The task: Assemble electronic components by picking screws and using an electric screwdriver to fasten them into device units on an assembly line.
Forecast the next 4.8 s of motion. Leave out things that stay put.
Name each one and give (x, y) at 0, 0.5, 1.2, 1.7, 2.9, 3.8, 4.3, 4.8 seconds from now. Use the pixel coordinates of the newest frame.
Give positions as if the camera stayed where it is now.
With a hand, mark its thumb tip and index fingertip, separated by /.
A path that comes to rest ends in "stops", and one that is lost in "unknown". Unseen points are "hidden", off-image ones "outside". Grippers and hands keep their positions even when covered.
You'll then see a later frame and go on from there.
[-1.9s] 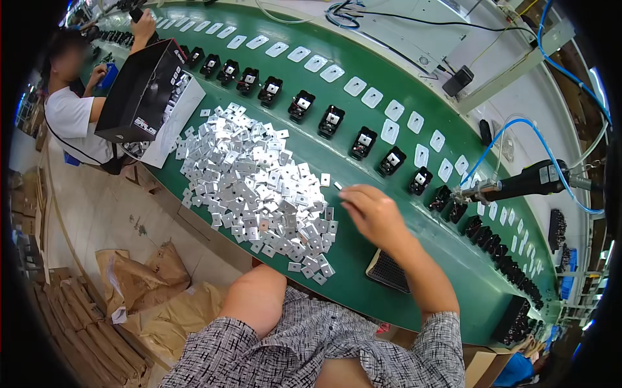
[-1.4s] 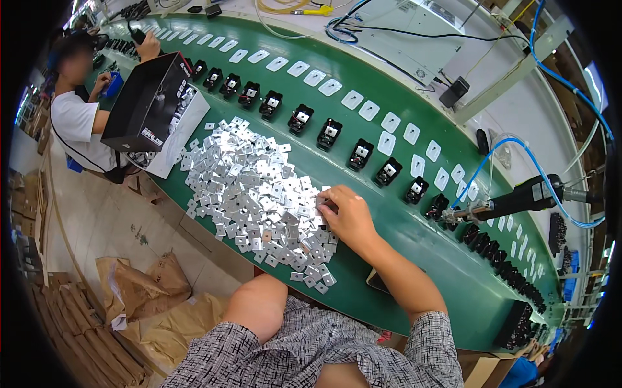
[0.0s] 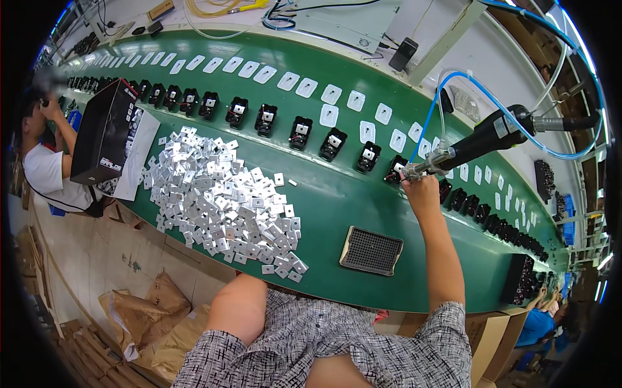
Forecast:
small square metal plate: (399, 168) (377, 156) stops
small square metal plate: hidden hidden (275, 199) (340, 204) hidden (400, 165) stops
small square metal plate: hidden hidden hidden hidden hidden (276, 214) (336, 203) (441, 189)
right hand: (406, 179)/(407, 174) (408, 179)/(410, 178) (288, 202)/(279, 191) (351, 209)/(350, 206) (421, 177)/(421, 174) (293, 212)/(288, 207) (348, 210)/(345, 204) (439, 201)/(440, 197)

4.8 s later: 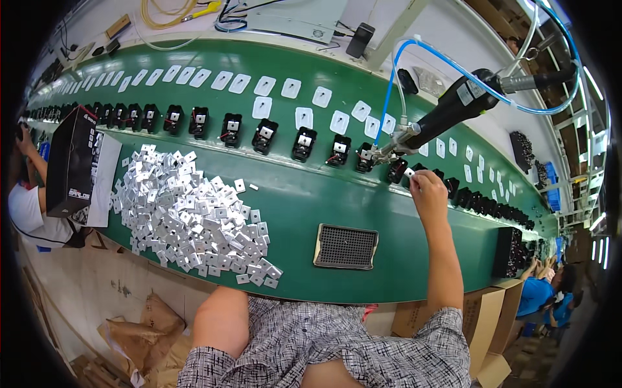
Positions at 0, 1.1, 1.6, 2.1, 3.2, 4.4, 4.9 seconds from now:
small square metal plate: (409, 173) (371, 154) stops
small square metal plate: (262, 229) (268, 225) (275, 226) (352, 190) (406, 165) stops
right hand: (410, 184)/(410, 180) (288, 236)/(279, 230) (292, 228)/(283, 223) (362, 204)/(359, 196) (426, 175)/(425, 174) (379, 210)/(381, 199) (394, 217)/(395, 212)

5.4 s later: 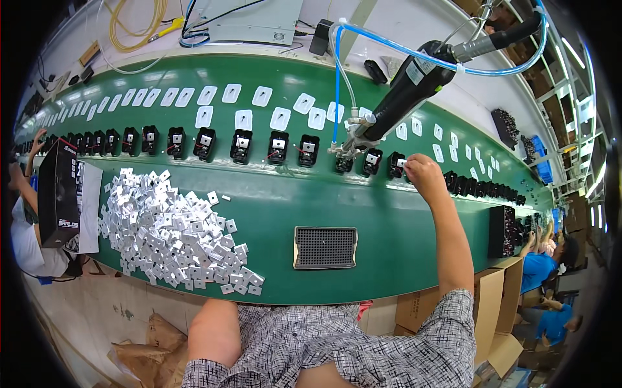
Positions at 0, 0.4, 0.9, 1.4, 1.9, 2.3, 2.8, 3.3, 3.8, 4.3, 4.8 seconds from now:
small square metal plate: (401, 163) (395, 160) (384, 158) stops
small square metal plate: (231, 225) (231, 225) (231, 225) (233, 230) (278, 210) (418, 168) (410, 165) stops
small square metal plate: hidden hidden (241, 249) (241, 249) (241, 249) (241, 249) (241, 249) (241, 249) (238, 251) (380, 216) (425, 186)
left hand: (244, 247)/(228, 227) (237, 238)/(235, 240) (210, 242)/(226, 224) (185, 253)/(191, 220) (240, 252)/(224, 233) (243, 248)/(226, 233) (238, 244)/(225, 231) (239, 246)/(223, 221) (189, 252)/(199, 222) (219, 259)/(215, 236) (254, 252)/(241, 227)
right hand: (408, 168)/(409, 168) (401, 164)/(401, 165) (355, 194)/(352, 188) (245, 230)/(239, 228) (299, 214)/(291, 207) (423, 174)/(424, 173) (414, 169)/(413, 169) (337, 222)/(332, 215) (259, 253)/(250, 247) (386, 224)/(387, 216) (424, 197)/(426, 193)

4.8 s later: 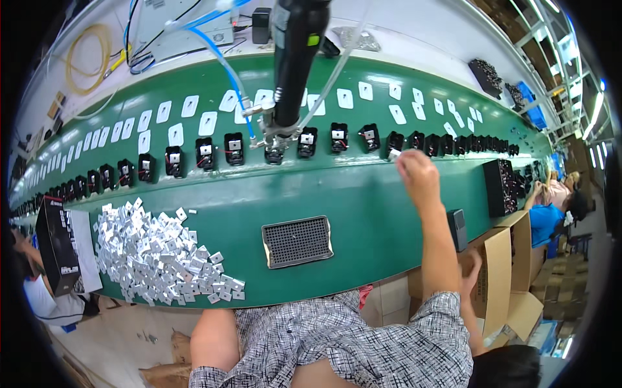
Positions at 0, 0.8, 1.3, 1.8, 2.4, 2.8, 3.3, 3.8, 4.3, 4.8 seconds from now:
black electric screwdriver: (294, 58) (294, 58) (294, 58) (294, 58) (294, 58) (294, 58) (343, 84) (353, 113) (336, 125) (333, 127)
black device housing: (234, 148) (234, 148) (234, 148) (234, 148) (280, 195) (300, 210) (301, 202) (299, 207) stops
small square metal plate: (234, 145) (234, 145) (234, 145) (234, 145) (280, 191) (299, 207) (301, 197) (297, 202) hidden hidden
small square metal plate: (395, 154) (391, 139) (405, 141) (405, 141) (405, 141) hidden hidden hidden hidden hidden
left hand: (237, 256)/(220, 234) (225, 277)/(221, 261) (214, 308)/(218, 295) (223, 171)/(222, 134) (293, 210)/(282, 169) (310, 225)/(300, 182) (303, 220)/(291, 181) (307, 218)/(293, 180) stops
right hand: (399, 166)/(399, 162) (397, 144)/(396, 142) (275, 320)/(301, 308) outside/(351, 375) outside/(394, 384) (308, 77)/(354, 41) (295, 93)/(308, 70) (302, 138)/(306, 112) (292, 142)/(297, 121) (290, 148)/(295, 129)

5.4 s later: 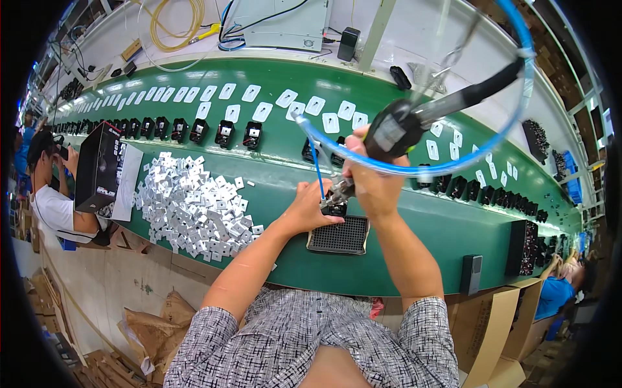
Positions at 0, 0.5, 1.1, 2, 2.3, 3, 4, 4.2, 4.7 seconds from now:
black electric screwdriver: (386, 141) (398, 153) (447, 127) (421, 176) (396, 140) (384, 148) (422, 126) (399, 145) (389, 152)
black device housing: (334, 205) (330, 204) (325, 207) (271, 153) stops
black device housing: (311, 149) (311, 149) (311, 149) (324, 185) (337, 210) (336, 210) (337, 215) (336, 216) (332, 216)
small square metal plate: hidden hidden (325, 205) (272, 150) stops
small square metal plate: (327, 145) (327, 145) (327, 145) (324, 180) hidden hidden hidden hidden hidden
left hand: (339, 221)/(339, 185) (339, 220)/(340, 186) (332, 215)/(334, 183) (325, 196)/(328, 163) (339, 223)/(338, 189) stops
right hand: (354, 145)/(360, 134) (359, 155)/(367, 145) (393, 131)/(397, 119) (385, 172)/(391, 163) (357, 146)/(364, 134) (347, 153)/(353, 144) (365, 140)/(372, 126) (361, 152)/(366, 139) (351, 157)/(355, 150)

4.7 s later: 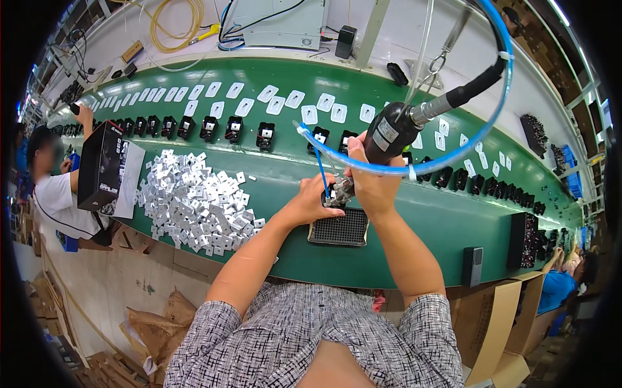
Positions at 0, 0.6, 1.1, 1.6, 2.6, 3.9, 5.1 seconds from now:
black electric screwdriver: (383, 141) (417, 161) (420, 158) (384, 135) (399, 141) (422, 159) (389, 143)
black device housing: (333, 197) (293, 142) (287, 141) stops
black device housing: (318, 141) (318, 141) (338, 171) (343, 202) (339, 202) hidden (303, 142)
black device housing: (346, 144) (346, 144) (346, 144) (346, 144) (346, 144) (332, 147) (342, 204)
small square metal plate: (328, 140) (328, 140) (339, 168) hidden hidden hidden hidden
left hand: (341, 217)/(338, 185) (296, 156)/(300, 126) (324, 186)/(333, 154) (342, 218)/(341, 186) (342, 218)/(346, 186) (326, 150)/(335, 127) (348, 221)/(348, 188)
right hand: (349, 148)/(352, 141) (388, 165)/(392, 161) (386, 162)/(391, 155) (350, 145)/(356, 135) (362, 147)/(365, 140) (388, 167)/(393, 158) (354, 147)/(360, 139)

